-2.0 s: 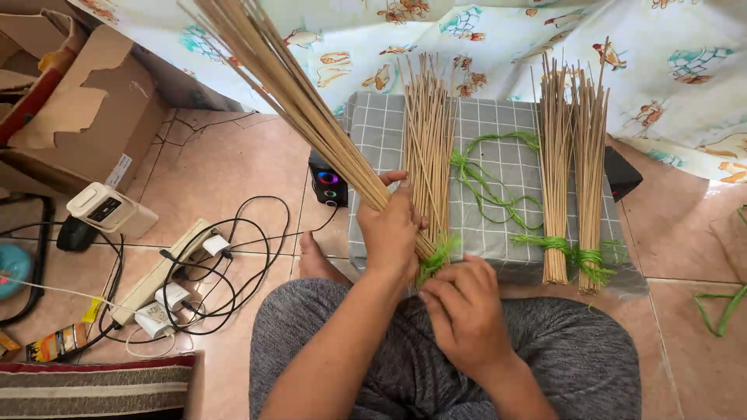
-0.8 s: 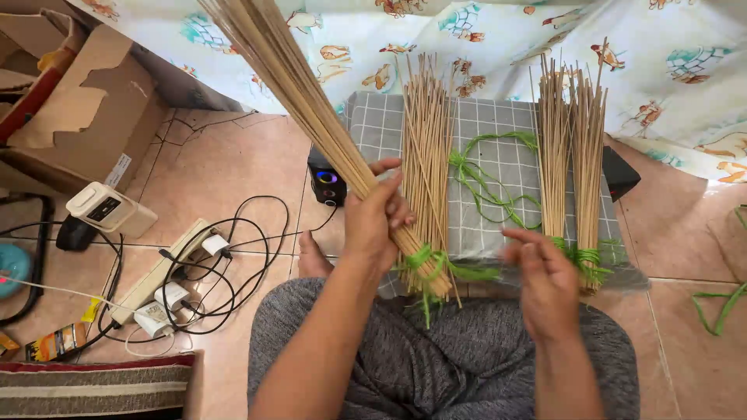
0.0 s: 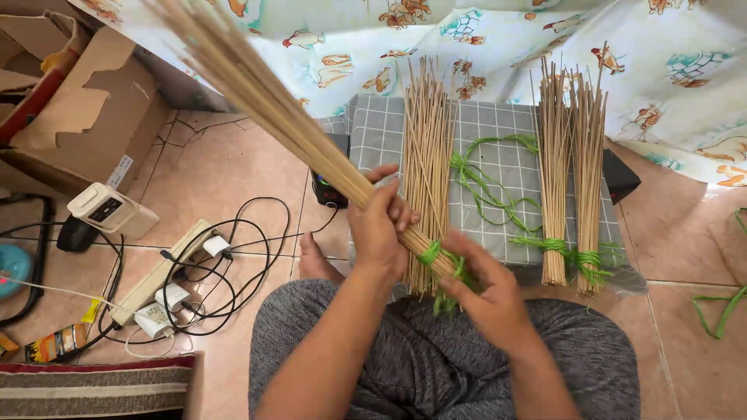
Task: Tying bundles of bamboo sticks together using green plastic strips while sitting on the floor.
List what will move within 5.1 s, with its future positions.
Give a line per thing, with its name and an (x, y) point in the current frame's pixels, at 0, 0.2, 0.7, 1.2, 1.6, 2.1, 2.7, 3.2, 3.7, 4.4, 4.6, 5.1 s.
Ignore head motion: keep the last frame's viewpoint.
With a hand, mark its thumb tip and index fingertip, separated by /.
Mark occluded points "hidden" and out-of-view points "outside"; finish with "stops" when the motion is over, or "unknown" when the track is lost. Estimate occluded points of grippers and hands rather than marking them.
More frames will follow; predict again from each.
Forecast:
bundle of bamboo sticks: (309, 142) (275, 143) (251, 178) (247, 177) (248, 174) (322, 148) (318, 151) (346, 153) (399, 158) (381, 169) (392, 173) (392, 171)
green plastic strip: (446, 268) (450, 264) (468, 239) (532, 249) (563, 276) (466, 281) (696, 192) (515, 197) (524, 201) stops
left hand: (392, 185)/(392, 169) (370, 177)/(365, 161) (338, 178)/(334, 168) (332, 174)/(329, 167) (331, 175)/(326, 167) (413, 196)/(408, 186) (395, 189)/(395, 176) (420, 197)/(421, 183) (432, 199)/(426, 181) (394, 197)/(374, 185) (400, 201)/(375, 180) (390, 193)/(388, 168)
right hand: (445, 285)/(451, 235) (464, 271)/(459, 256) (553, 248)/(544, 255) (662, 277)/(662, 270) (726, 330)/(704, 326) (439, 283)/(431, 270) outside/(740, 139) (464, 230)/(477, 207) (446, 270)/(454, 229) (455, 242)/(468, 212) (453, 242)/(464, 213) (450, 243)/(459, 217)

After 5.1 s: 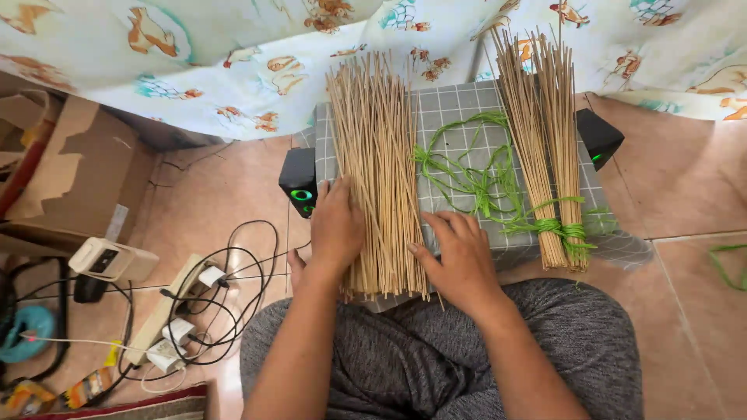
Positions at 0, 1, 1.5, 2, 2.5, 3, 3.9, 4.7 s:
bundle of bamboo sticks: (564, 154) (562, 157) (599, 174) (436, 190) (301, 188) (310, 182) (315, 179) (339, 189)
green plastic strip: (574, 237) (573, 240) (631, 267) (557, 345) (439, 284) (380, 297) stops
left hand: (352, 204)/(349, 178) (368, 208)/(348, 181) (370, 202)/(346, 175) (435, 313)/(470, 228) (368, 221)/(377, 197) (355, 208)/(359, 193) (362, 208)/(365, 193) (365, 206)/(375, 195)
right hand: (415, 245)/(424, 215) (568, 241)/(582, 227) (633, 246)/(623, 238) (532, 338)/(521, 274) (432, 325)/(426, 249) (401, 302)/(420, 228) (408, 292)/(408, 285) (410, 313)/(410, 320)

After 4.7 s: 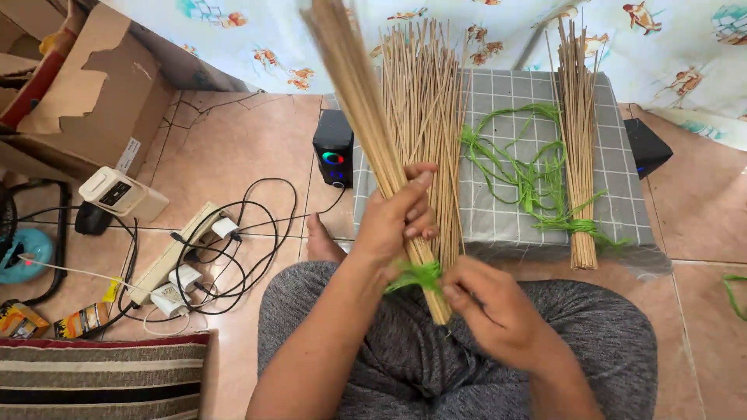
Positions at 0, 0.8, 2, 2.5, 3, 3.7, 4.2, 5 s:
bundle of bamboo sticks: (383, 157) (346, 150) (249, 170) (244, 173) (256, 161) (268, 152) (324, 139) (445, 172)
green plastic strip: (418, 276) (432, 277) (441, 209) (517, 219) (543, 273) (494, 284) (737, 171) (542, 163)
left hand: (422, 178)/(431, 169) (405, 187)/(414, 163) (307, 156)/(332, 168) (301, 159)/(331, 171) (322, 162)/(352, 177) (334, 163)/(373, 185) (383, 165)/(404, 181) (475, 224)/(461, 223)
right hand: (451, 294)/(450, 301) (446, 273)/(435, 248) (532, 238)/(521, 255) (690, 258)/(694, 258) outside (472, 282)/(475, 291) (729, 128)/(733, 137) (456, 288)/(448, 252)

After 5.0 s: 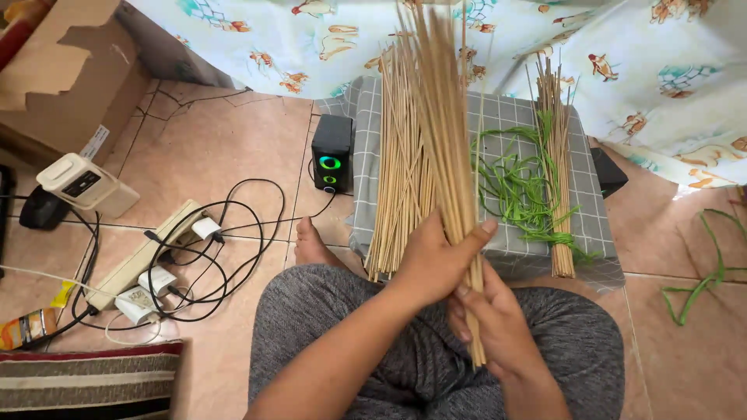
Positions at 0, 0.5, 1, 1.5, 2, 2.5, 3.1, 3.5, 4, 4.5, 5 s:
left hand: (486, 231)/(467, 230) (414, 175)/(423, 191) (411, 173)/(412, 197) (423, 183)/(430, 202) (524, 255)/(530, 241) (495, 275)/(551, 252) (504, 283)/(557, 262) (512, 284)/(563, 268) (513, 286)/(574, 277) (523, 291)/(580, 283) (515, 266)/(581, 311)
right hand: (459, 291)/(449, 258) (449, 228)/(456, 208) (440, 236)/(460, 207) (461, 248)/(469, 224) (525, 250)/(507, 239) (551, 265)/(546, 253) (559, 277)/(553, 265) (573, 279)/(566, 262) (583, 288)/(575, 269) (594, 297)/(572, 285) (576, 346)/(573, 321)

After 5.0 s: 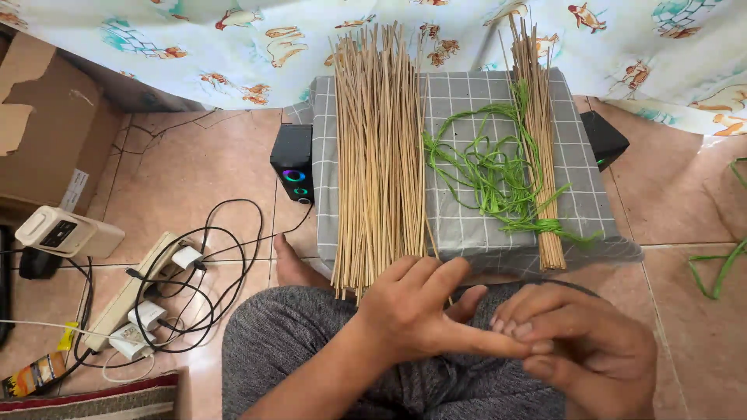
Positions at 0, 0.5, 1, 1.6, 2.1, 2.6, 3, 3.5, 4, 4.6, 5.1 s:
bundle of bamboo sticks: (538, 146) (538, 146) (538, 146) (538, 146) (538, 146) (538, 146) (538, 146) (543, 144) (557, 152) (624, 159) (343, 155)
green plastic strip: (547, 226) (547, 226) (547, 226) (547, 226) (547, 226) (547, 226) (547, 226) (549, 226) (578, 238) (665, 263) (452, 327)
left hand: (470, 274)/(534, 326) (470, 280)/(527, 344) (475, 285)/(528, 333) (513, 331)/(539, 349) (505, 336)/(530, 348) (512, 330)/(540, 348) (487, 305)/(493, 274) (341, 197)/(366, 202) (427, 236)/(419, 209) (422, 233)/(418, 206) (448, 275)/(471, 232)
right hand: (528, 368)/(522, 340) (517, 386)/(513, 356) (514, 374)/(520, 344) (528, 373)/(552, 338) (523, 372)/(550, 353) (532, 375)/(553, 344) (513, 285)/(534, 278) (534, 243)/(569, 202) (570, 258)/(617, 202) (654, 281)/(690, 231) (456, 339)/(452, 291)

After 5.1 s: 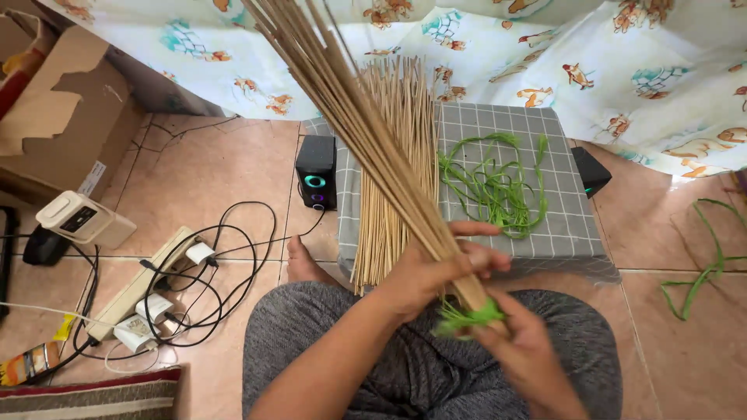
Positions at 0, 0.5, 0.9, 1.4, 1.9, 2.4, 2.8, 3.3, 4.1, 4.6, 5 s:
bundle of bamboo sticks: (385, 157) (324, 150) (329, 141) (339, 140) (343, 137) (404, 158) (360, 162) (374, 156) (351, 152) (370, 157) (382, 164)
green plastic strip: (473, 316) (439, 277) (416, 274) (431, 272) (434, 276) (456, 291) (431, 295) (427, 280) (408, 278) (408, 290) (408, 297)
left hand: (483, 263)/(497, 230) (425, 213)/(424, 195) (395, 209)/(401, 187) (407, 206)/(408, 189) (411, 214)/(411, 191) (429, 225)/(424, 188) (409, 211)/(401, 191) (418, 210)/(404, 189) (394, 197)/(385, 188) (404, 203)/(398, 195) (413, 210)/(409, 201)
right hand: (473, 329)/(466, 288) (447, 298)/(452, 243) (471, 295)/(474, 261) (468, 301)/(462, 265) (481, 270)/(479, 263) (459, 296)/(460, 230) (469, 289)/(467, 253) (443, 295)/(442, 272) (420, 309)/(418, 301) (430, 305)/(420, 293) (420, 310)/(417, 298)

